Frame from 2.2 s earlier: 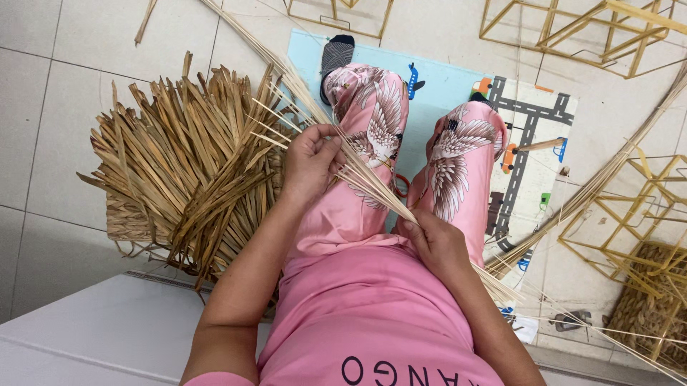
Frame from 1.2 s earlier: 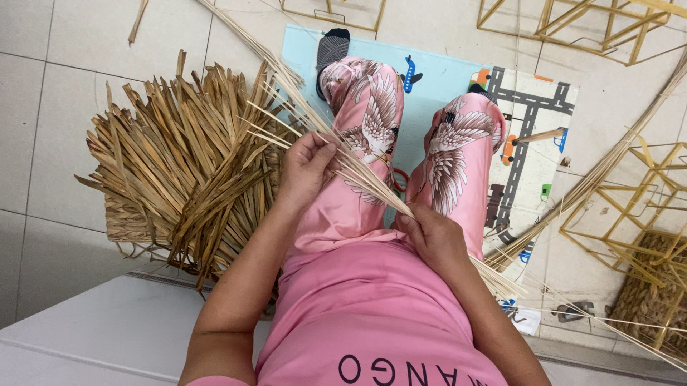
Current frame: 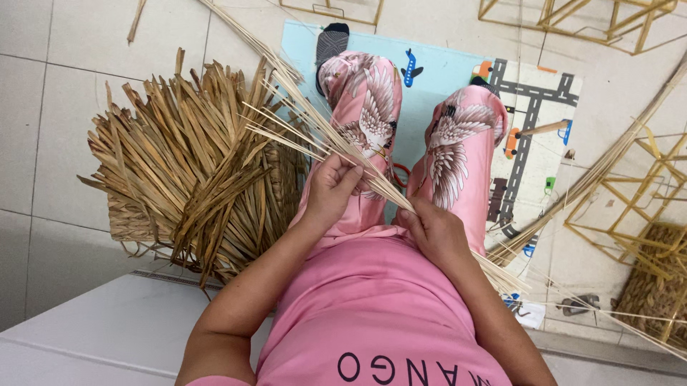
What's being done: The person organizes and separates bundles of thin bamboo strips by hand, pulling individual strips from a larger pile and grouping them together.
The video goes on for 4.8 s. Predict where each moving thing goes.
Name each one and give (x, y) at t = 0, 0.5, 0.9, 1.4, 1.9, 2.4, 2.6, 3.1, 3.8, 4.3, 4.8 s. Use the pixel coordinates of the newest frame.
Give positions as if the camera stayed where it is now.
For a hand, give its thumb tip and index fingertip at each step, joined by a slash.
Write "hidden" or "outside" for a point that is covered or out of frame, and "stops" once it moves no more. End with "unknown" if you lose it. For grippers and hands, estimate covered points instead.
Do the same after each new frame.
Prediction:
small bundle of pale bamboo strips: (381, 184) (386, 187) (389, 186) (386, 185) (383, 184) (380, 185) (380, 186) (381, 186) (396, 176) (431, 137) (423, 136)
left hand: (360, 169)/(361, 167) (359, 169)/(360, 167) (267, 123)/(270, 126) (341, 158)/(343, 157) (323, 140)/(324, 133) (329, 132)/(326, 123) (336, 139)/(336, 135) (308, 134)/(316, 139) (85, 112)/(105, 112) (189, 93)/(193, 89) (287, 88)/(287, 87)
right hand: (404, 213)/(406, 203) (403, 214)/(406, 202) (405, 210)/(409, 202) (404, 211)/(406, 202) (406, 213)/(406, 204) (404, 217)/(408, 206) (404, 217)/(408, 206) (402, 215)/(406, 203) (417, 209)/(415, 205) (447, 177)/(443, 185) (438, 156)/(423, 162)

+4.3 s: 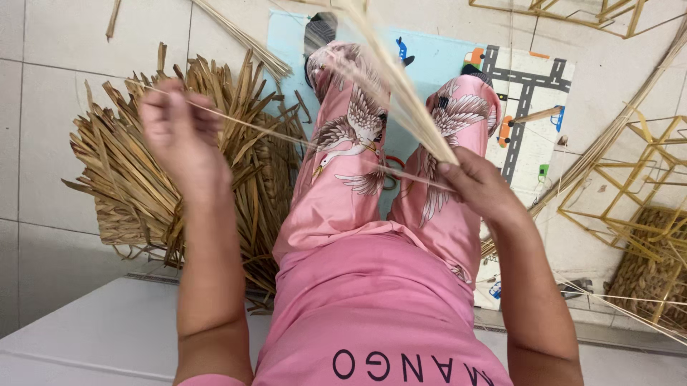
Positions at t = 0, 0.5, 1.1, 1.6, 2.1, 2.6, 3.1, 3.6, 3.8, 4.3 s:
small bundle of pale bamboo strips: (424, 127) (415, 125) (420, 119) (390, 133) (376, 141) (357, 141) (361, 143) (370, 149) (373, 155) (374, 157)
left hand: (176, 92)/(180, 88) (275, 82)/(275, 81) (242, 68)/(244, 74) (310, 91)/(307, 90) (320, 107)/(316, 103) (342, 121)/(337, 103) (341, 129)/(337, 112) (307, 116)/(285, 89) (326, 123)/(324, 107) (324, 128)/(322, 119)
right hand: (442, 166)/(439, 174) (431, 145)/(417, 151) (430, 134)/(421, 145) (403, 153)/(394, 164) (390, 173)/(394, 174) (394, 185)/(390, 186) (398, 184)/(394, 185) (400, 183)/(405, 173) stops

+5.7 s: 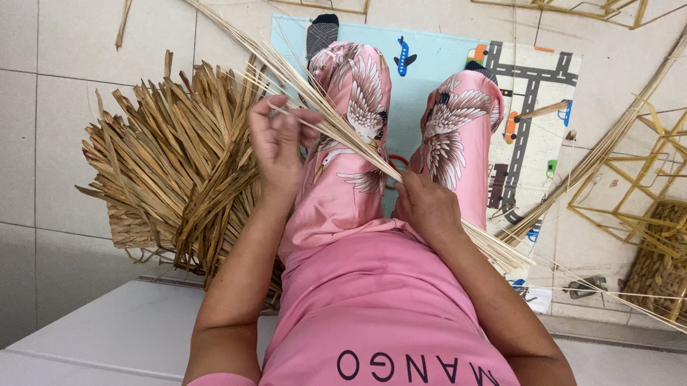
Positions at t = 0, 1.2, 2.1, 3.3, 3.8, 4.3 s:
small bundle of pale bamboo strips: (374, 158) (376, 144) (399, 109) (416, 103) (485, 65) (469, 56)
left hand: (291, 115)/(291, 108) (300, 136)/(305, 130) (371, 145)/(377, 142) (404, 141)/(402, 139) (458, 119)/(465, 104) (447, 106)/(447, 106)
right hand: (397, 185)/(404, 177) (399, 166)/(397, 176) (401, 106)/(386, 115) (420, 90)/(402, 95) (480, 86)/(463, 72) (547, 95)/(547, 92)

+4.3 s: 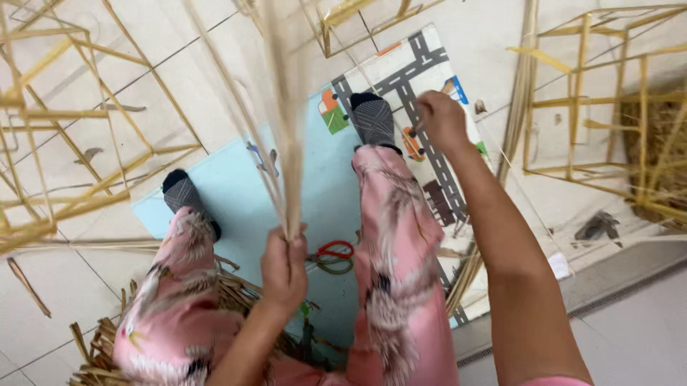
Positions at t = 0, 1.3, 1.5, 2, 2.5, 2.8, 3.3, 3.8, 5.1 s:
small bundle of pale bamboo strips: (290, 172) (317, 194) (335, 229) (350, 277) (303, 246) (265, 310) (192, 301) (120, 339) (59, 314)
dried brown leaf strip: (421, 123) (309, 250) (316, 288) (288, 324) (250, 312) (215, 310) (194, 327) (113, 375) outside
left hand: (296, 239)/(302, 229) (303, 261)/(306, 234) (304, 290)/(311, 264) (323, 314)/(320, 297) (284, 286)/(288, 280) (258, 291)/(254, 288) (184, 327)/(172, 335) (136, 340)/(129, 342) (50, 350)/(49, 355)
right hand: (416, 109)/(415, 105) (332, 257)/(317, 226) (333, 277)/(326, 273) (289, 342)/(285, 332) (296, 312)/(268, 311) (282, 298)/(250, 293) (233, 306)/(208, 284) (182, 327)/(135, 330) (247, 374)/(204, 385)

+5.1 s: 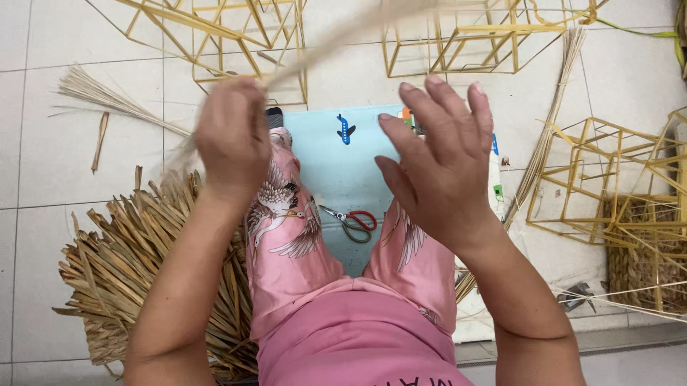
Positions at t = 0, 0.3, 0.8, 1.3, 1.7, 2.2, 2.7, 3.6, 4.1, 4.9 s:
small bundle of pale bamboo strips: (284, 73) (170, 65) (128, 80) (375, 152) (371, 117) (343, 149) (337, 154) (331, 161) (316, 172) (248, 187)
dried brown leaf strip: (261, 91) (180, 91) (91, 95) (317, 141) (362, 144) (345, 165) (346, 175) (339, 184) (326, 192) (254, 196)
left hand: (259, 97)/(256, 101) (190, 93)/(175, 92) (101, 99)/(90, 89) (318, 146)/(315, 144) (367, 152)/(361, 150) (335, 168)/(336, 164) (344, 190)/(343, 179) (334, 192)/(330, 191) (311, 196)/(314, 188) (283, 219)/(274, 197)
right hand: (380, 162)/(380, 126) (343, 160)/(348, 122) (322, 164)/(329, 125) (357, 161)/(354, 137) (381, 121)/(386, 96) (356, 180)/(349, 151) (347, 190)/(345, 162) (346, 197)/(340, 166) (340, 199)/(325, 180) (302, 214)/(289, 196)

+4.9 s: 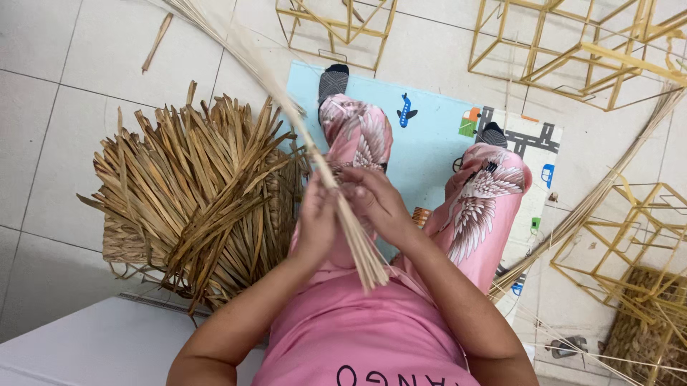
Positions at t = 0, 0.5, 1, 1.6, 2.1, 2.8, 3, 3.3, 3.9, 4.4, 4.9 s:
small bundle of pale bamboo strips: (306, 139) (219, 52) (279, 47) stops
large bundle of long bamboo strips: (585, 207) (585, 207) (585, 207) (534, 279) (541, 245) (554, 272) (575, 243) (677, 207) (623, 196) (592, 105) (605, 238)
left hand: (335, 184)/(331, 159) (239, 71)/(217, 65) (315, 125)/(317, 119) (510, 220)/(516, 219) (531, 251)/(532, 249) (554, 213)/(557, 203) (603, 222)/(600, 188) (617, 215)/(609, 202) (530, 104)/(526, 92) (438, 115)/(442, 101) (469, 235)/(481, 216)
right hand: (361, 187)/(350, 163) (368, 203)/(363, 188) (442, 201)/(443, 189) (529, 276)/(529, 277) (493, 254)/(511, 263) (491, 293)/(494, 291) (484, 285)/(489, 281) (484, 275)/(494, 272) (462, 262)/(466, 261) (479, 241)/(480, 239) (529, 239)/(539, 211)

